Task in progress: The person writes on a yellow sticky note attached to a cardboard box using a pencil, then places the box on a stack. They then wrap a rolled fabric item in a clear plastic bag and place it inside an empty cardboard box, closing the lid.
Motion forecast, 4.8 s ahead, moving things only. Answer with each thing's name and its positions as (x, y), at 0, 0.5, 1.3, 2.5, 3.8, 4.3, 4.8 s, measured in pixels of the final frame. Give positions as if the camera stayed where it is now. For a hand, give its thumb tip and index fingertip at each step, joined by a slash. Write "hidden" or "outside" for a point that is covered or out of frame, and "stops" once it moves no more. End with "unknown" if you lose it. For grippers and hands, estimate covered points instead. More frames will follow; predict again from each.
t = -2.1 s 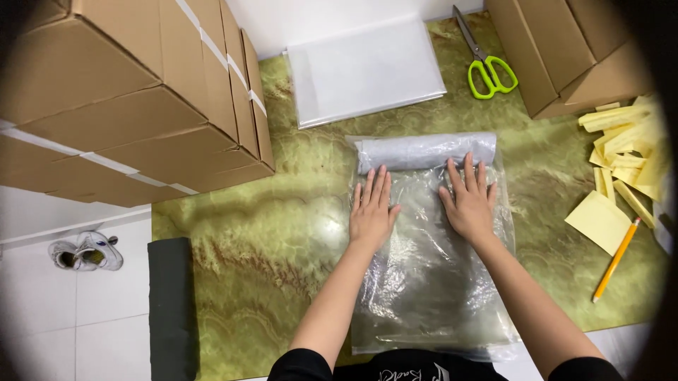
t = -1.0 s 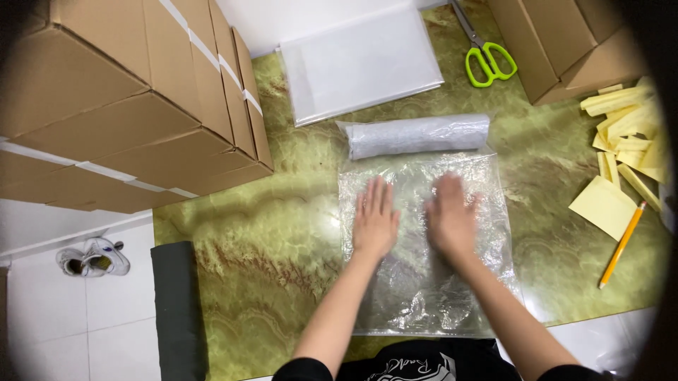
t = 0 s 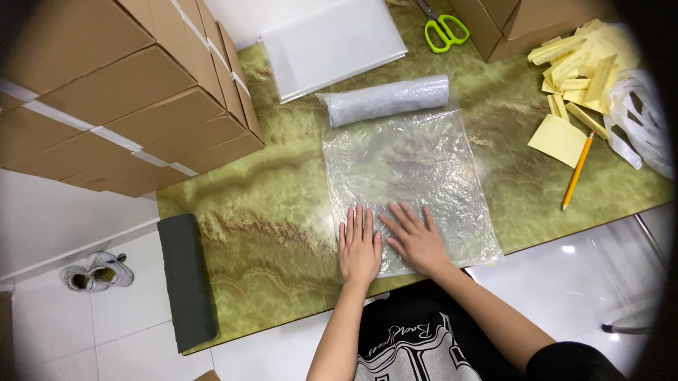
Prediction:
clear plastic bag with rolled grey fabric: (403, 171) (401, 171) (396, 169) (397, 169) (405, 156) (415, 187) (412, 172)
left hand: (381, 233)/(370, 210) (380, 234)/(369, 211) (457, 211)/(459, 198) (438, 190)/(439, 202) (366, 250)/(364, 241) (364, 263)/(364, 267) (330, 183)/(314, 180)
right hand: (382, 241)/(379, 217) (497, 233)/(510, 222) (467, 204)/(469, 201) (444, 184)/(448, 200) (519, 145)/(517, 170) (507, 178)/(515, 197) (505, 151)/(510, 145)

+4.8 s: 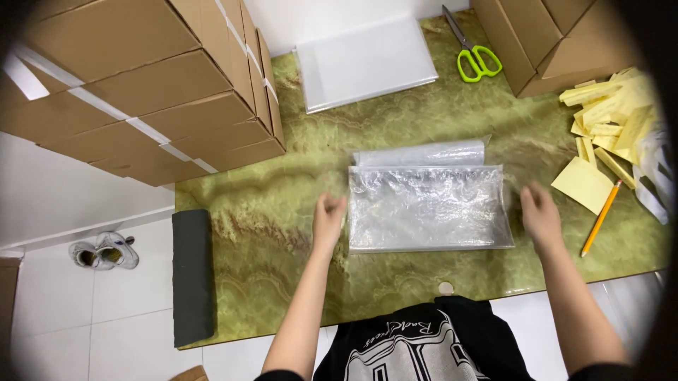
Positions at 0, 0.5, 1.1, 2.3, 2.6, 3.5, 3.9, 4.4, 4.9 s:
clear plastic bag with rolled grey fabric: (427, 198) (427, 198) (432, 200) (433, 228) (438, 183) (423, 167) (433, 122) (413, 206) (413, 216)
left hand: (344, 198)/(328, 192) (367, 218)/(354, 206) (356, 215)/(362, 214) (357, 227)/(360, 229) (345, 138)/(350, 146) (333, 105)/(334, 122) (329, 108)/(333, 124) (337, 245)/(330, 249) (342, 232)/(336, 231)
right hand: (524, 189)/(530, 183) (502, 208)/(511, 198) (510, 210)/(511, 204) (507, 219)/(505, 225) (538, 148)/(525, 153) (539, 123)/(537, 126) (547, 145)/(540, 138) (476, 254)/(487, 252) (480, 230)/(486, 223)

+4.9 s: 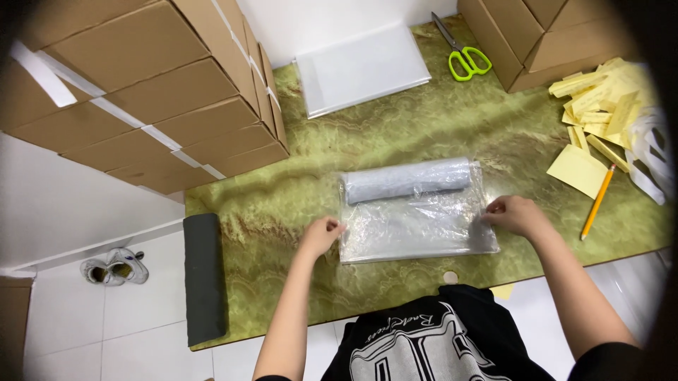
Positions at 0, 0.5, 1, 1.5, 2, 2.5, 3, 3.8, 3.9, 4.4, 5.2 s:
brown cardboard mailer box: outside outside outside outside outside outside (432, 102) (413, 108) (400, 91) (389, 81) (392, 102)
left hand: (347, 228)/(340, 228) (389, 167)/(384, 152) (428, 100)/(445, 99) (383, 62)/(411, 57) (389, 50)/(398, 38) (454, 78)/(385, 68) (348, 139)/(334, 140) (308, 140)/(313, 146) (309, 140)/(315, 144) (308, 185)/(329, 180) (355, 233)/(338, 221)
right hand: (480, 219)/(486, 212) (561, 95)/(547, 92) outside outside outside (462, 117)/(456, 114) (467, 150)/(464, 163) (455, 52)/(443, 71) outside/(434, 27) outside (485, 216)/(493, 213)

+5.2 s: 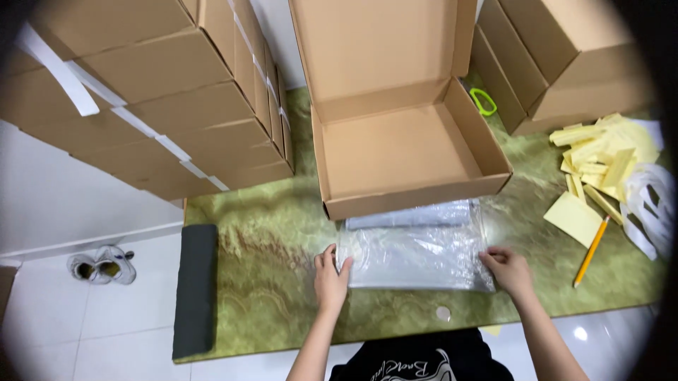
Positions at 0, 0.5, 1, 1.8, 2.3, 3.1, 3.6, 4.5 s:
clear plastic bag with rolled grey fabric: (415, 247) (420, 279) (422, 282) (428, 283) (428, 279) (429, 280) (440, 221) (397, 166)
left hand: (350, 260)/(334, 246) (353, 305)/(347, 300) (341, 246)/(341, 249) (351, 249)/(349, 253) (355, 259)/(353, 278) (361, 250)/(360, 258) (360, 200)/(355, 220) (341, 152)/(323, 139)
right hand: (480, 255)/(488, 253) (497, 304)/(499, 304) (494, 235)/(489, 244) (482, 226)/(482, 231) (486, 244)/(483, 254) (467, 233)/(475, 238) (511, 178)/(509, 177) (471, 70)/(468, 67)

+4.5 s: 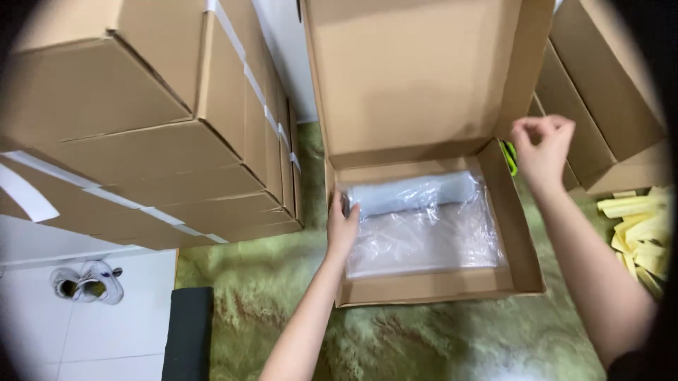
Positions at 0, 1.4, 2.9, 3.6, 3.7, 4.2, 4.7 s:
clear plastic bag with rolled grey fabric: (421, 224) (419, 281) hidden hidden hidden hidden hidden
brown cardboard mailer box: (424, 180) (438, 229) (431, 238) (484, 247) (493, 255) (486, 265) (481, 261)
left hand: (357, 205)/(336, 187) (307, 275)/(307, 262) (334, 274)/(318, 254) (311, 278)/(322, 249) (308, 272)/(324, 277) (278, 276)/(321, 249) (260, 306)/(310, 265)
right hand: (519, 130)/(516, 125) (586, 285)/(604, 248) (538, 265)/(515, 255) (659, 264)/(617, 232) outside/(656, 236) outside/(655, 250) outside/(666, 265)

